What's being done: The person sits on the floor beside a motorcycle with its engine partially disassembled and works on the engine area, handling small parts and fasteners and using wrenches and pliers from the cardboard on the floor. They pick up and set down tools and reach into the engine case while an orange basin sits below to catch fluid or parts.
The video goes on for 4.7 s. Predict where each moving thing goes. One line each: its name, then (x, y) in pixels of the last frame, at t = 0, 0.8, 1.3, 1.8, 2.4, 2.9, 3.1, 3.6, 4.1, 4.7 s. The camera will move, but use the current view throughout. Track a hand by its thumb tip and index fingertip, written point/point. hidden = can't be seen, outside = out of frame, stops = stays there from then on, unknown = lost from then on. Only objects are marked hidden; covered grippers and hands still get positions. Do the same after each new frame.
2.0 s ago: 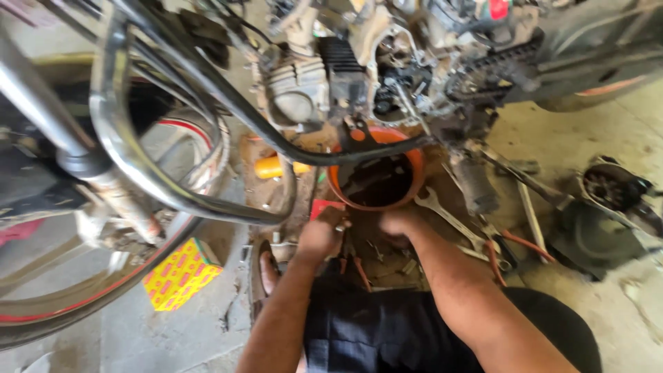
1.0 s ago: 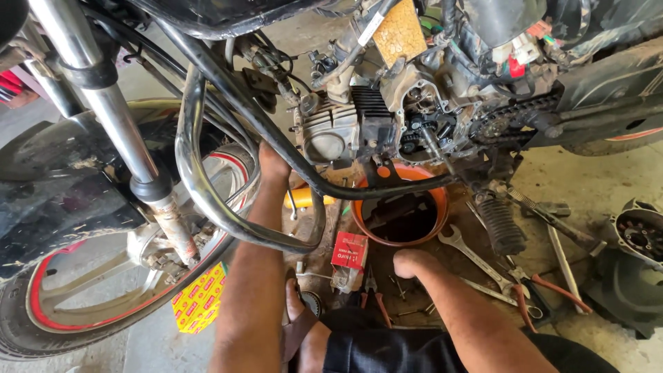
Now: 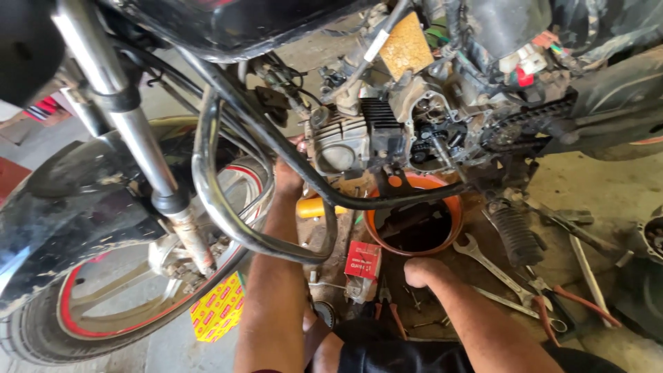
small silver offset ring spanner: hidden (308, 156) (301, 183) hidden hidden hidden hidden hidden hidden hidden
left hand: (304, 147)/(303, 142) (318, 174)/(312, 174) (306, 189)/(307, 185) (307, 141)/(311, 141) (309, 151)/(308, 151) (313, 179)/(318, 190) (300, 164)/(307, 159) (311, 144)/(311, 134) (313, 146)/(315, 139) (294, 148)/(305, 134)
right hand: (417, 277)/(418, 281) (381, 222)/(396, 185) (381, 223)/(390, 188) (384, 223)/(391, 187) stops

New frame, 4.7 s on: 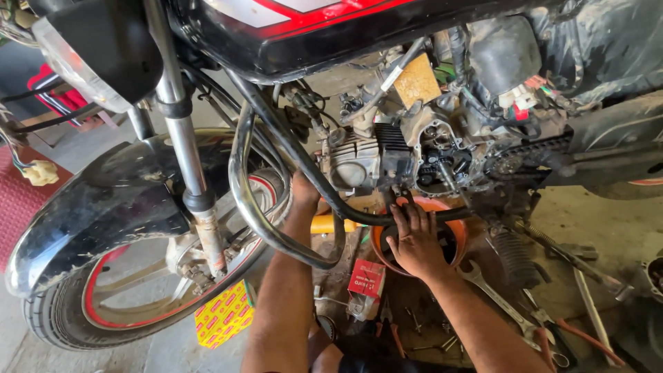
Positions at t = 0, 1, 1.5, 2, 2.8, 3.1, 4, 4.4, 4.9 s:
small silver offset ring spanner: hidden hidden (356, 251) (375, 273) (376, 268) stops
left hand: (308, 163)/(319, 152) (320, 166)/(319, 156) (325, 211)/(320, 205) (313, 169)/(313, 160) (310, 151)/(312, 145) (316, 152)/(317, 155) (316, 147)/(319, 154) (304, 154)/(310, 152) (303, 157)/(310, 151)
right hand: (388, 238)/(397, 206) (389, 239)/(397, 207) (379, 250)/(383, 245) (381, 283)/(381, 275) (382, 276)/(386, 278) stops

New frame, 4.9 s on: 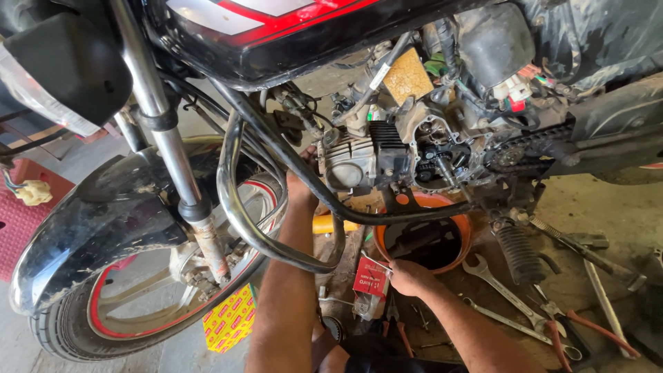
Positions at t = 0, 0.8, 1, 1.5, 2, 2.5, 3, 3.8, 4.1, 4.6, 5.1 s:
small silver offset ring spanner: (383, 265) (383, 265) (383, 264) (382, 266) (384, 266) (384, 267) (384, 267) (386, 265) (404, 262) (417, 252) (413, 257)
left hand: (301, 156)/(309, 150) (302, 152)/(311, 143) (304, 154)/(309, 149) (298, 156)/(306, 154) (312, 158)/(316, 153) (321, 164)/(321, 153) (321, 165)/(320, 156) (306, 159)/(312, 156) (311, 182)/(316, 184) (408, 294)/(406, 295) (406, 275)/(408, 279)
right hand: (388, 274)/(393, 276) (387, 271)/(393, 276) (387, 272)/(394, 277) (389, 274)/(395, 277) (391, 276)/(395, 278) (390, 275)/(395, 278) (390, 275)/(396, 279) (392, 273)/(398, 280) (410, 268)/(414, 273) (420, 259)/(427, 263) (418, 265)/(429, 274)

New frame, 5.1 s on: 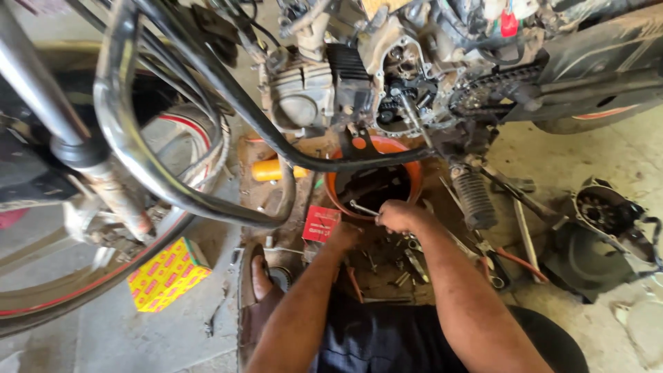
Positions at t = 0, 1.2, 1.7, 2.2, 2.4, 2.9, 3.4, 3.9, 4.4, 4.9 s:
small silver offset ring spanner: (372, 212) (346, 239) hidden hidden hidden hidden hidden hidden hidden hidden
small silver ring spanner: hidden (255, 105) (254, 113) (255, 102) (256, 97) (258, 94) (254, 106) (252, 111) (241, 93) (253, 97)
left hand: (361, 229)/(363, 232) (256, 103)/(249, 79) (256, 134)/(259, 136) (245, 134)/(256, 144) (254, 88)/(252, 79) (257, 87)/(260, 73) (250, 112)/(263, 121) (252, 146)/(253, 151) (252, 85)/(249, 79) (256, 87)/(258, 74)
right hand: (377, 221)/(387, 229) (346, 242)/(339, 227) (354, 191)/(371, 160) (361, 189)/(377, 157) stops

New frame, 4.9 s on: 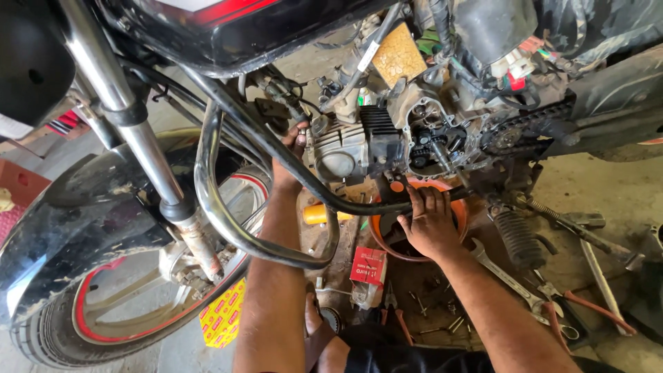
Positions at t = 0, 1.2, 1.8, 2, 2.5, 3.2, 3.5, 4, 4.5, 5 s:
left hand: (303, 135)/(305, 124) (293, 150)/(298, 142) (300, 135)/(303, 125) (301, 137)/(306, 131) (296, 182)/(304, 187) (294, 134)/(296, 132) (300, 136)/(302, 125) (297, 134)/(301, 135) (299, 137)/(300, 127) (288, 135)/(289, 138)

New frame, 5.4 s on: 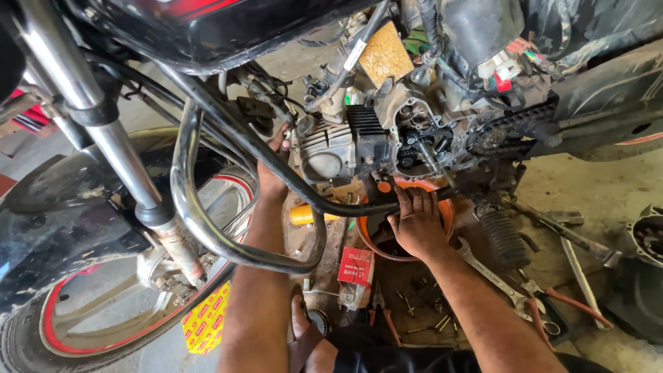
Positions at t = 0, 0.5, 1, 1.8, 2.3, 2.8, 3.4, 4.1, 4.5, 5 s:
small silver ring spanner: (287, 141) (287, 142) (287, 143) (275, 144) (275, 142) (273, 140) hidden hidden hidden hidden
left hand: (288, 140)/(287, 127) (281, 137)/(283, 139) (289, 142)/(285, 125) (289, 136)/(289, 130) (287, 136)/(279, 128) (287, 132)/(280, 138) (283, 119)/(266, 123) (289, 128)/(280, 132) (284, 121)/(272, 121) (287, 127)/(273, 126)

